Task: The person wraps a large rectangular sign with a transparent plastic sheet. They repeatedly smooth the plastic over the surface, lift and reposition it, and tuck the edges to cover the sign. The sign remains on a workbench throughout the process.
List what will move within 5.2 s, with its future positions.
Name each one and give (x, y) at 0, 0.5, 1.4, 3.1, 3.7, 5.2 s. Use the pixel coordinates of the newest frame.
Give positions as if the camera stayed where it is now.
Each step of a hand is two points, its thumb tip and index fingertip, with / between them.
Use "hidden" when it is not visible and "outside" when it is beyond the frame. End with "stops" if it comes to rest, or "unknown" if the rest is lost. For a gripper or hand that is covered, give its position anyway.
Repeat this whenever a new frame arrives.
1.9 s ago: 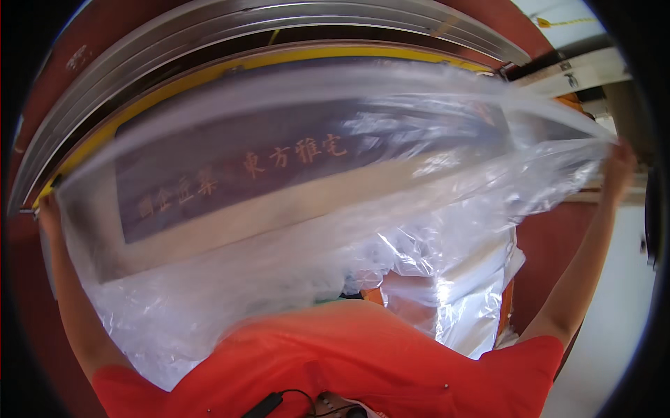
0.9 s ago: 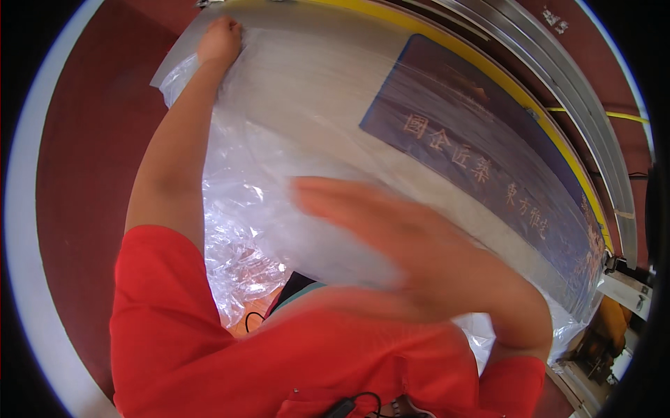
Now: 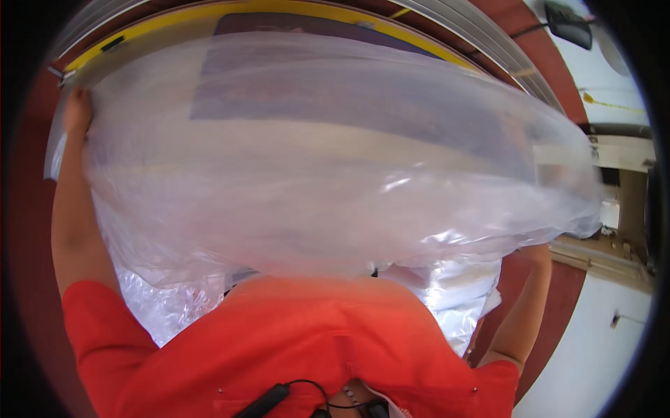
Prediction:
large transparent plastic sheet: (330, 167) (405, 159) (365, 176) (329, 129) (349, 147) (352, 154)
left hand: (85, 90)/(82, 92) (77, 101)/(75, 103) (63, 127)/(60, 126) (80, 67)/(81, 76) (93, 66)/(88, 65) (77, 94)/(73, 96)
right hand: (546, 223)/(546, 216) (594, 219)/(602, 218) (486, 142)/(498, 126) (510, 91)/(504, 95) (460, 79)/(456, 80) (510, 157)/(518, 144)

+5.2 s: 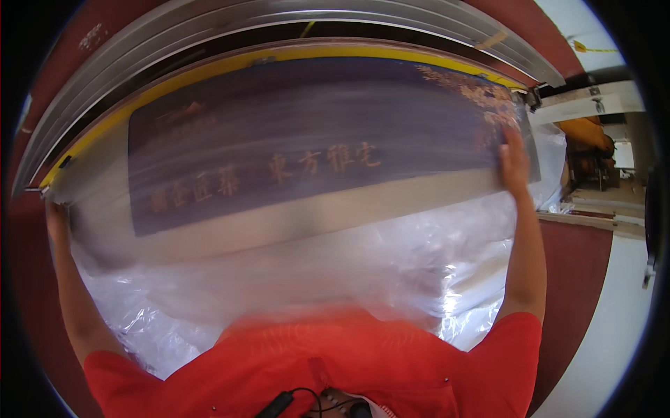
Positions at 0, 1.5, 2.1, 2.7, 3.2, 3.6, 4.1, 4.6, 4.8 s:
large transparent plastic sheet: (298, 209) (297, 214) (308, 211) (293, 207) (282, 176) (271, 189) (271, 182) (298, 231) (333, 226)
left hand: (58, 205)/(56, 206) (61, 204)/(60, 208) (59, 225)/(59, 230) (40, 233)/(42, 231) (59, 160)/(60, 174) (49, 182)/(49, 188) (42, 175)/(49, 173) (127, 128)/(124, 122) (377, 104)/(360, 92)
right hand: (494, 144)/(502, 124) (485, 146)/(496, 133) (434, 117)/(457, 94) (459, 76)/(465, 77) (479, 63)/(483, 75) (486, 69)/(481, 74) (469, 43)/(469, 50) (312, 223)/(316, 159) (327, 226)/(339, 166)

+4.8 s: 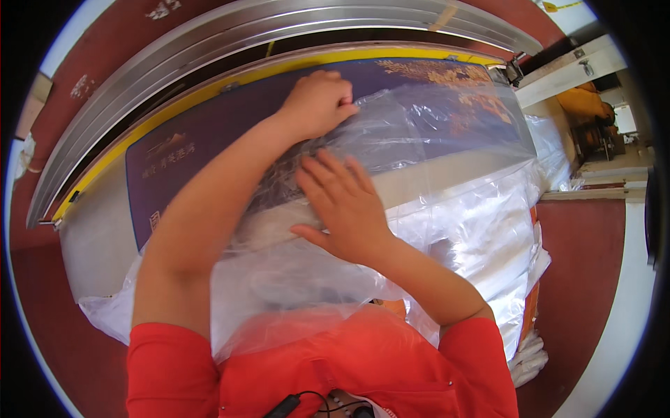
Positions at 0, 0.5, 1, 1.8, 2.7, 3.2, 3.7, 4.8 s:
large transparent plastic sheet: (314, 230) (334, 222) (296, 234) (311, 217) (207, 267) (179, 284) (202, 287) (277, 232)
left hand: (350, 109)/(333, 99) (397, 96)/(390, 96) (66, 295)/(67, 291) (76, 246)/(70, 241) (76, 221)/(80, 222) (78, 211)/(81, 211) (77, 215)/(80, 215) (77, 221)/(78, 227)
right hand: (307, 230)/(311, 172) (349, 208)/(362, 170) (300, 174)/(301, 154) (522, 162)/(534, 150) (237, 242)/(201, 212) (120, 325)/(125, 314) (480, 213)/(472, 197) (474, 158)/(479, 137)

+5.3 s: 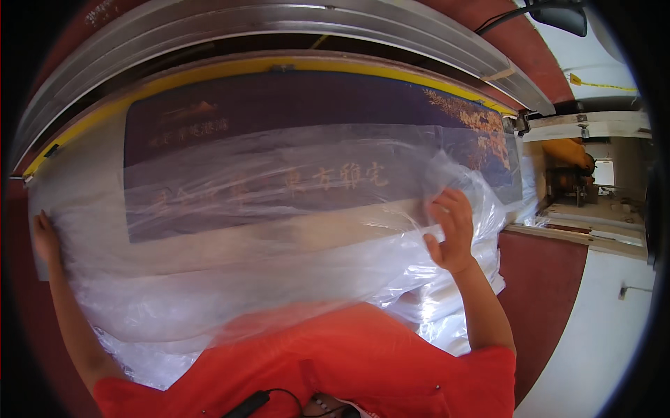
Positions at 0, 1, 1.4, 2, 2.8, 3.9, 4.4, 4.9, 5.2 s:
large transparent plastic sheet: (277, 230) (285, 241) (270, 201) (257, 194) (274, 219) (257, 241) (276, 248) (304, 226) (281, 226)
right hand: (421, 224)/(434, 189) (431, 129)/(436, 127) (458, 102)/(457, 110) (471, 88)/(465, 89) (370, 101)/(369, 107) (392, 305)/(393, 285) (480, 264)/(459, 250) (489, 174)/(503, 151) (423, 177)/(436, 138)

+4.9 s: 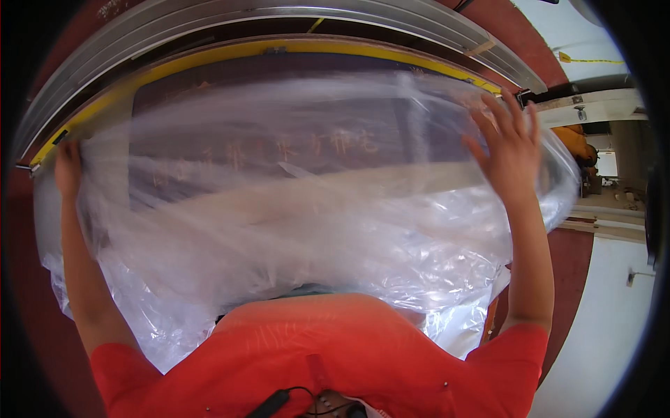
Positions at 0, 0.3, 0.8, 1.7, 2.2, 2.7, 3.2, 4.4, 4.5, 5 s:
large transparent plastic sheet: (304, 193) (282, 197) (271, 191) (253, 210) (265, 171) (259, 176) (248, 176) (186, 288) (170, 321) (340, 214)
left hand: (75, 140)/(71, 141) (79, 148)/(76, 153) (75, 170)/(72, 178) (42, 223)/(46, 219) (89, 95)/(86, 112) (81, 111)/(84, 123) (58, 140)/(63, 149) (34, 209)/(42, 187) unknown
right hand: (484, 144)/(494, 119) (420, 151)/(431, 115) (348, 137)/(366, 88) (375, 78)/(383, 77) (419, 51)/(428, 63) (438, 62)/(428, 67) (383, 58)/(389, 68) (289, 247)/(287, 228) (348, 260)/(348, 253) (596, 210)/(619, 190)

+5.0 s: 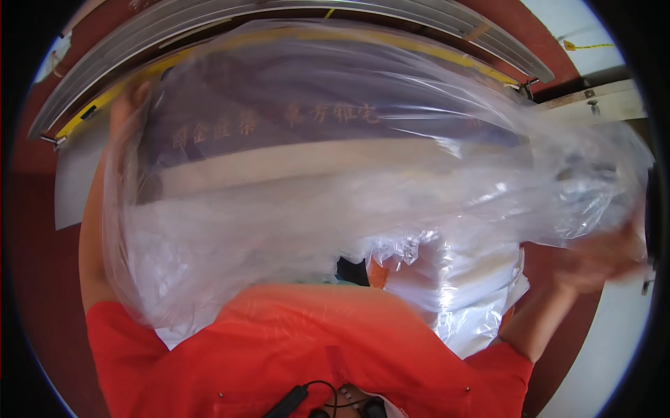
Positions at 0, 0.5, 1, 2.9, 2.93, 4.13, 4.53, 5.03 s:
large transparent plastic sheet: (330, 167) (285, 154) (254, 174) (277, 182) (279, 184) (263, 157) (269, 151) (272, 150)
left hand: (141, 88)/(137, 90) (68, 187)/(68, 194) (76, 160)/(75, 168) (77, 165)/(75, 174) (77, 167)/(74, 176) (79, 111)/(83, 117) (97, 102)/(95, 113) (96, 98)/(103, 99)
right hand: (603, 164)/(624, 141) (525, 161)/(534, 165) (511, 133)/(522, 134) (475, 139)/(488, 118) (466, 132)/(480, 110) (435, 55)/(434, 63) (442, 47)/(443, 62) (446, 46)/(444, 54)

